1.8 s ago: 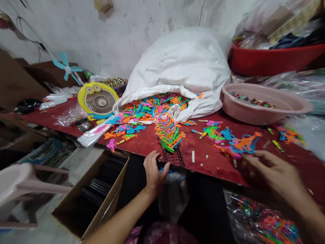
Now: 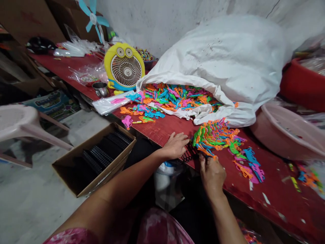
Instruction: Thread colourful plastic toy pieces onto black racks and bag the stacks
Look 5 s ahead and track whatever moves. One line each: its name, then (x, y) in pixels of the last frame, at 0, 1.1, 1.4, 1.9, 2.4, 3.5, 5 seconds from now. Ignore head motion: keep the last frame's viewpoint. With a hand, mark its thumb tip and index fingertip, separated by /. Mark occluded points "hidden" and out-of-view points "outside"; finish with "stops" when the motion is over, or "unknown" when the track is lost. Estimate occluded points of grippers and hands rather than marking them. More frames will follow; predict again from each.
black rack loaded with colourful toy pieces: (206, 140) (208, 140) (209, 140) (209, 139) (210, 139) (218, 137) (209, 134)
orange plastic toy piece: (207, 152) (211, 153) (211, 152) (207, 151) (205, 149) (205, 143) hidden
left hand: (184, 147)/(190, 141) (202, 138)/(201, 130) (199, 138)/(199, 131) (200, 138)/(198, 132) (199, 138)/(198, 136) (218, 149)/(215, 142) (204, 145)/(201, 145)
right hand: (202, 155)/(203, 158) (204, 155)/(206, 162) (205, 155)/(206, 160) (205, 155)/(204, 159) (204, 154)/(204, 157) (202, 151)/(201, 152) (221, 144)/(218, 135)

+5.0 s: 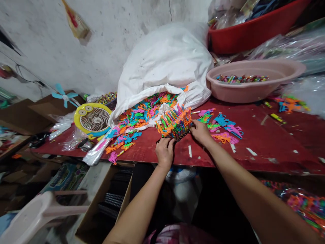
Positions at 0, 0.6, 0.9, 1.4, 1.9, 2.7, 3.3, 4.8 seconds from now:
small bunch of orange, green and blue toy pieces: (293, 104) (293, 104) (293, 104) (293, 104) (293, 104) (293, 104) (283, 98) (238, 124)
left hand: (173, 140)/(173, 141) (170, 143)/(171, 141) (175, 142)/(172, 143) (174, 142)/(172, 147) (171, 156)/(170, 147) (192, 159)/(191, 149) (188, 157)/(193, 148) (188, 156)/(192, 150)
right hand: (192, 128)/(187, 122) (192, 129)/(188, 120) (192, 129)/(187, 120) (191, 129)/(187, 121) (186, 139)/(189, 123) (259, 118)/(253, 111) (275, 103)/(278, 99) (273, 105)/(272, 103)

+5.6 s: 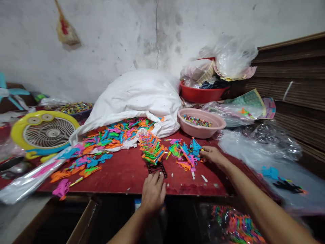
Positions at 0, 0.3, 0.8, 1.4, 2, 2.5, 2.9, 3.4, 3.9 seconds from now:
black rack loaded with colourful toy pieces: (153, 153) (154, 152) (151, 156) (150, 157) (152, 155) (139, 165) (140, 166) (140, 166) (134, 164)
blue plastic toy piece: (196, 148) (188, 149) (164, 181) (177, 181) (167, 166) (173, 166) (167, 166) (161, 169) hidden
left hand: (162, 183)/(164, 175) (167, 182)/(168, 173) (168, 205)/(169, 209) (143, 178)/(145, 173) (144, 155)/(144, 145) (134, 179)/(123, 171) (135, 182)/(123, 175) (135, 183)/(125, 176) (161, 169)/(160, 157)
right hand: (199, 153)/(200, 156) (192, 155)/(192, 155) (163, 196)/(167, 180) (165, 190)/(168, 193) (159, 172)/(164, 180) (165, 171)/(168, 178) (158, 173)/(164, 182) (157, 174)/(161, 179) (158, 174)/(158, 175)

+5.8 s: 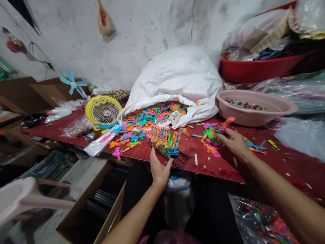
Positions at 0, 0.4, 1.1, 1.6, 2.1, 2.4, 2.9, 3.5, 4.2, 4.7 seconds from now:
black rack loaded with colourful toy pieces: (167, 146) (170, 140) (181, 140) (181, 141) (181, 140) (178, 139) (179, 135) (180, 134) stops
blue plastic toy piece: (173, 152) (169, 150) (172, 142) (172, 143) (171, 143) (169, 142) hidden hidden hidden hidden
orange plastic toy piece: (226, 124) (204, 147) (193, 154) (185, 152) (182, 152) (181, 151) (180, 148) hidden hidden hidden
left hand: (171, 159)/(155, 148) (168, 153)/(167, 146) (174, 149)/(176, 143) (172, 149)/(175, 145) (173, 149)/(175, 144) (166, 148)/(167, 136) (177, 150)/(178, 143) (174, 143)/(172, 139) (178, 139)/(175, 140) (176, 140)/(173, 135)
right hand: (216, 135)/(215, 135) (194, 154)/(198, 161) (183, 158)/(186, 165) (180, 157)/(181, 159) (179, 156)/(183, 160) (179, 156)/(182, 158) (178, 155)/(179, 156) (191, 148)/(188, 146) (194, 139)/(193, 132) (194, 140)/(193, 133)

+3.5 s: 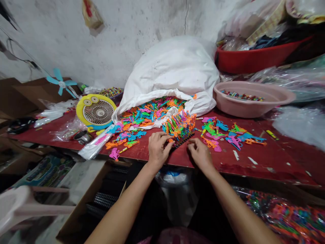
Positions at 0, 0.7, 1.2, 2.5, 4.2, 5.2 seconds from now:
black rack loaded with colourful toy pieces: (180, 130) (181, 130) (180, 130) (180, 129) (204, 139) (212, 139)
left hand: (173, 140)/(172, 135) (177, 135)/(174, 137) (176, 136)/(172, 131) (174, 134)/(170, 132) (219, 177)/(216, 164) (236, 174)/(240, 166)
right hand: (191, 143)/(188, 141) (193, 134)/(192, 127) (194, 135)/(192, 128) (193, 136)/(192, 128) (213, 125)/(220, 128) (238, 157)/(242, 160)

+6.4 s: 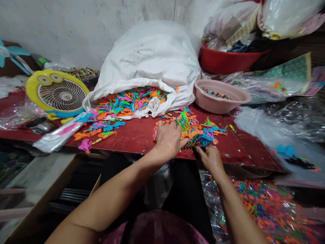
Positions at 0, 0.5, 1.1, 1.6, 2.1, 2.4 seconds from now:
black rack loaded with colourful toy pieces: (186, 134) (175, 131) (164, 130) (161, 129) (159, 128) (156, 131)
blue plastic toy piece: (205, 140) (198, 137) (191, 134) (185, 132) (181, 133) (171, 139)
left hand: (190, 139)/(178, 133) (202, 142)/(198, 131) (190, 133)/(185, 132) (184, 131)/(186, 126) (178, 132)/(179, 129) (167, 140)/(169, 129)
right hand: (196, 146)/(199, 153) (194, 146)/(193, 148) (189, 147)/(185, 142) (180, 143)/(178, 143) (182, 147)/(180, 142) (172, 153)/(170, 152)

